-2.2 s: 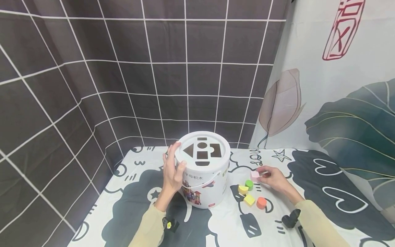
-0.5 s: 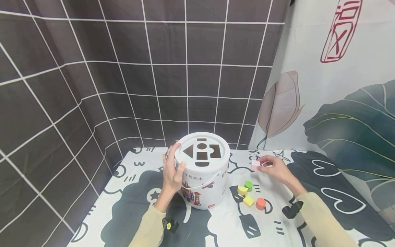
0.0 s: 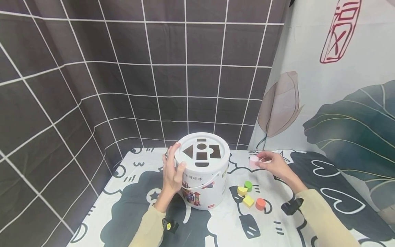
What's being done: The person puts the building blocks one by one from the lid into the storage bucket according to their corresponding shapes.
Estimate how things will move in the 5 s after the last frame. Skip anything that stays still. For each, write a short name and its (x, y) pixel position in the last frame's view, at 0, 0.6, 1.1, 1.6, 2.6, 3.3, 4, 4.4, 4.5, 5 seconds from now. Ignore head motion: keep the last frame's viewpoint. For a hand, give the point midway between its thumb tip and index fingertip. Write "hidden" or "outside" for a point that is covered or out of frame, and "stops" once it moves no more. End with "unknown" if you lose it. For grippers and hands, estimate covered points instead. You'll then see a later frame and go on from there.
pink cube block: (254, 161) (249, 152) (245, 146) (240, 140) (220, 140) (208, 145) (203, 149) (203, 150) (203, 151) (201, 161)
right hand: (260, 161) (255, 153) (252, 146) (247, 141) (226, 140) (215, 145) (209, 149) (209, 150) stops

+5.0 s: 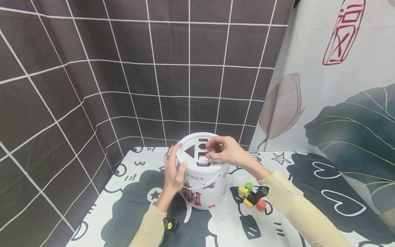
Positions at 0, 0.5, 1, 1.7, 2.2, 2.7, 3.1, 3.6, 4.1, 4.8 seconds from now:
right hand: (210, 153) (228, 147) (251, 159) (257, 175) (258, 180) (257, 184) (255, 186) stops

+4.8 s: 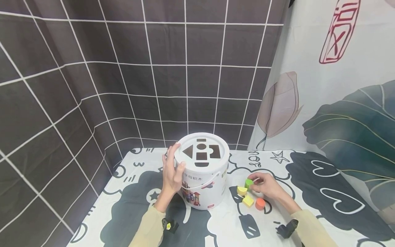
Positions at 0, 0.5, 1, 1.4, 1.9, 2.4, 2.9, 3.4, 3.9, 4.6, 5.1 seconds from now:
green cylinder block: (249, 184) (249, 179) (249, 171) (249, 166) (247, 159) (244, 150) (240, 144) (231, 139) (220, 138) (211, 138) (205, 140)
right hand: (252, 186) (253, 179) (253, 171) (252, 165) (250, 158) (248, 150) (244, 143) (235, 138) (224, 137) (214, 138) (208, 140)

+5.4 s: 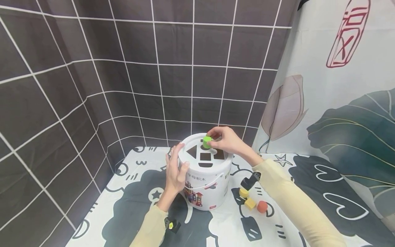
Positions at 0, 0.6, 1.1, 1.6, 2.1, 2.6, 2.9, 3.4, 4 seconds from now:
right hand: (210, 141) (209, 143) (225, 140) (251, 153) (258, 163) (261, 174) (263, 186) (266, 191) (269, 200)

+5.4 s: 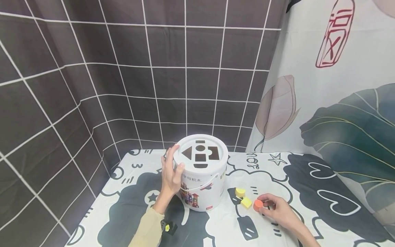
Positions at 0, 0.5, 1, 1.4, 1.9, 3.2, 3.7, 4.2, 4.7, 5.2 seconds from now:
orange cylinder block: (258, 205) (259, 204) (260, 200) (259, 196) (259, 191) (254, 169) (249, 160) (242, 150) (229, 142) (216, 139)
right hand: (261, 207) (262, 205) (263, 201) (262, 197) (262, 191) (258, 169) (254, 160) (245, 151) (233, 142) (220, 139)

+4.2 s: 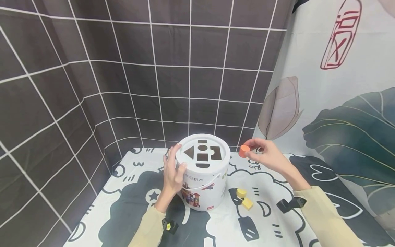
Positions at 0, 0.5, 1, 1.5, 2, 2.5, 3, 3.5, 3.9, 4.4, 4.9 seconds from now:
orange cylinder block: (244, 151) (232, 142) (219, 139) (209, 140) (205, 142) (203, 144) hidden hidden hidden hidden hidden
right hand: (248, 152) (236, 143) (223, 139) (212, 140) (208, 141) (207, 143) (230, 142) (246, 169) (249, 180) (248, 190) (248, 193)

